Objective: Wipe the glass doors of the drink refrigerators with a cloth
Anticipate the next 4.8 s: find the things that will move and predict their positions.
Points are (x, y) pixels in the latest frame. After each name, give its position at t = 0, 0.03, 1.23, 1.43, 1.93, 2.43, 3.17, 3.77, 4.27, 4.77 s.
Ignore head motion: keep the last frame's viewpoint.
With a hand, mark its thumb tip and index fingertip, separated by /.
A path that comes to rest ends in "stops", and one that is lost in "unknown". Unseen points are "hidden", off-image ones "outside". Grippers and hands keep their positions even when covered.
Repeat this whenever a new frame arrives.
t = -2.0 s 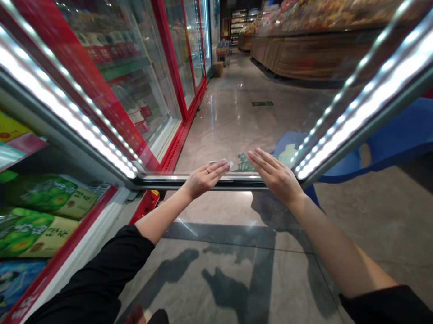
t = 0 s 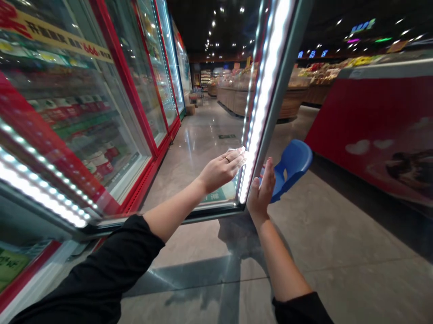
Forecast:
white wiping cloth: (237, 154) (238, 154) (248, 20) outside hidden hidden hidden hidden hidden hidden
red-framed glass refrigerator door with neon logo: (142, 81) (141, 82) outside outside hidden hidden hidden hidden hidden hidden
left hand: (235, 169)/(248, 163) (235, 168)/(248, 162) (251, 29)/(258, 39) outside unknown
right hand: (253, 182)/(266, 164) (252, 182)/(265, 164) outside outside unknown

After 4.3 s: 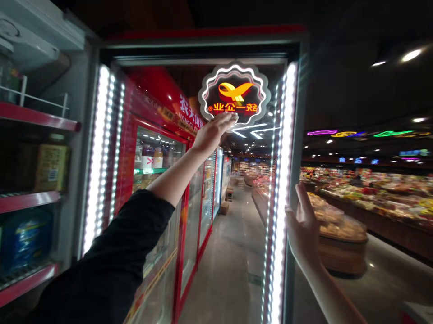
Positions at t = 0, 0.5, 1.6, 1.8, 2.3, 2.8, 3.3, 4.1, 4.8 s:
white wiping cloth: (230, 120) (258, 153) (272, 81) (267, 52) (295, 111) (350, 120) hidden hidden hidden
red-framed glass refrigerator door with neon logo: (173, 269) (173, 255) (188, 224) (189, 224) (183, 263) outside hidden hidden hidden
left hand: (216, 129)/(236, 118) (244, 157)/(271, 156) (258, 90)/(283, 79) (258, 67)/(279, 54) (279, 124)/(313, 101) (313, 151)/(376, 115) unknown

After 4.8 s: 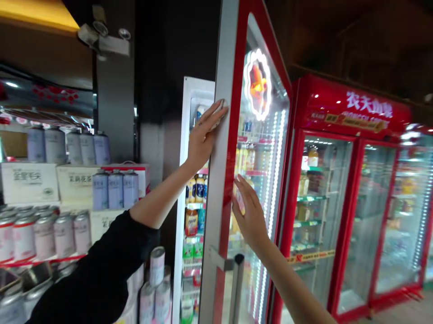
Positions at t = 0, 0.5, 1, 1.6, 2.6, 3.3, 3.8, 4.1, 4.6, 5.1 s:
white wiping cloth: (221, 108) (213, 144) (204, 58) (186, 109) (191, 104) (193, 82) (199, 84) (207, 90) (212, 96) (218, 97)
red-framed glass refrigerator door with neon logo: (247, 261) (248, 229) (235, 217) (232, 214) (232, 175) stops
left hand: (213, 127)/(230, 104) (202, 159)/(220, 146) (199, 72)/(214, 57) (184, 118)/(191, 105) (187, 109)/(196, 102) (189, 89)/(198, 82) (195, 90)/(205, 85) (200, 96)/(212, 91) (205, 101)/(217, 96) (209, 101)/(221, 97)
right hand: (235, 199)/(233, 178) (214, 236)/(215, 214) (196, 225)/(195, 214) (197, 139)/(196, 123) (195, 122)/(194, 110) (196, 122)/(194, 110) (200, 125)/(201, 113) (213, 117)/(216, 106) stops

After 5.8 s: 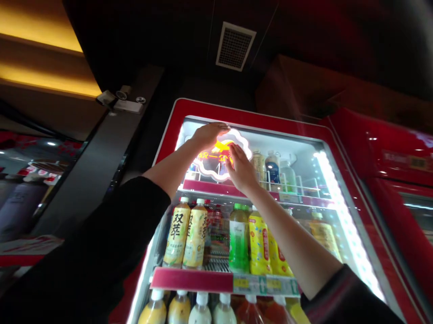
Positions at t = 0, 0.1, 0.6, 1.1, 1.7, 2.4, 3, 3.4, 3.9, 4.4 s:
white wiping cloth: (224, 128) (226, 124) (234, 128) (240, 129) (249, 130) (264, 131) (272, 133) (274, 135) (282, 135) (292, 138)
left hand: (213, 134)/(232, 130) (217, 130)/(233, 125) (225, 131)/(240, 127) (230, 135)/(245, 130) (240, 135)/(256, 130) (258, 138)/(269, 131) (266, 141)/(278, 134) (269, 139)/(280, 135) (276, 141)/(286, 136) (284, 146)/(297, 138)
right hand: (226, 158)/(228, 144) (235, 159)/(236, 144) (248, 161)/(246, 146) (251, 161)/(248, 145) (271, 161)/(267, 146) (282, 169)/(272, 153) (285, 167)/(281, 152) (284, 166)/(280, 151) (302, 164)/(297, 150) (315, 170)/(306, 155)

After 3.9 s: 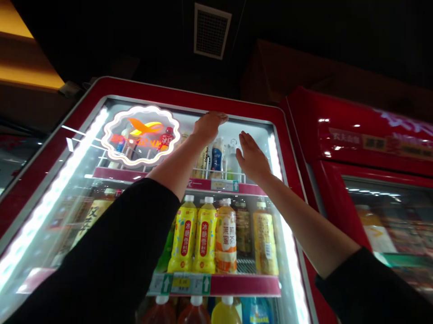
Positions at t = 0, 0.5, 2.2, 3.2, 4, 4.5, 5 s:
white wiping cloth: (222, 118) (233, 120) (267, 119) (279, 129) (276, 142) (267, 137) (262, 140)
left hand: (214, 124)/(229, 119) (225, 129)/(241, 121) (263, 124)/(276, 120) (275, 132)/(285, 131) (265, 145)/(280, 144) (257, 143)/(272, 139) (253, 142)/(263, 111)
right hand: (238, 148)/(238, 133) (253, 154)/(248, 139) (278, 162)/(270, 145) (283, 162)/(277, 147) (284, 161)/(278, 146) (283, 162)/(277, 146) (255, 140)/(254, 131)

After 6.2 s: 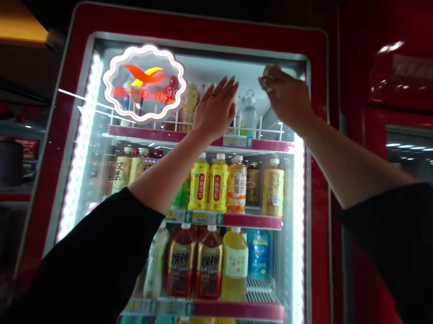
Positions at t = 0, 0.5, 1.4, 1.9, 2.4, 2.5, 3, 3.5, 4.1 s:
white wiping cloth: (269, 79) (266, 70) (261, 54) (261, 58) (242, 59) (239, 52) (241, 51) (230, 58) (234, 50)
left hand: (235, 110)/(248, 76) (225, 106)/(229, 83) (239, 133)/(237, 86) (229, 113)/(237, 82) (201, 109)/(205, 84) (202, 108)/(206, 85) (184, 95)/(192, 72) (176, 97)/(183, 70) (175, 95)/(181, 74)

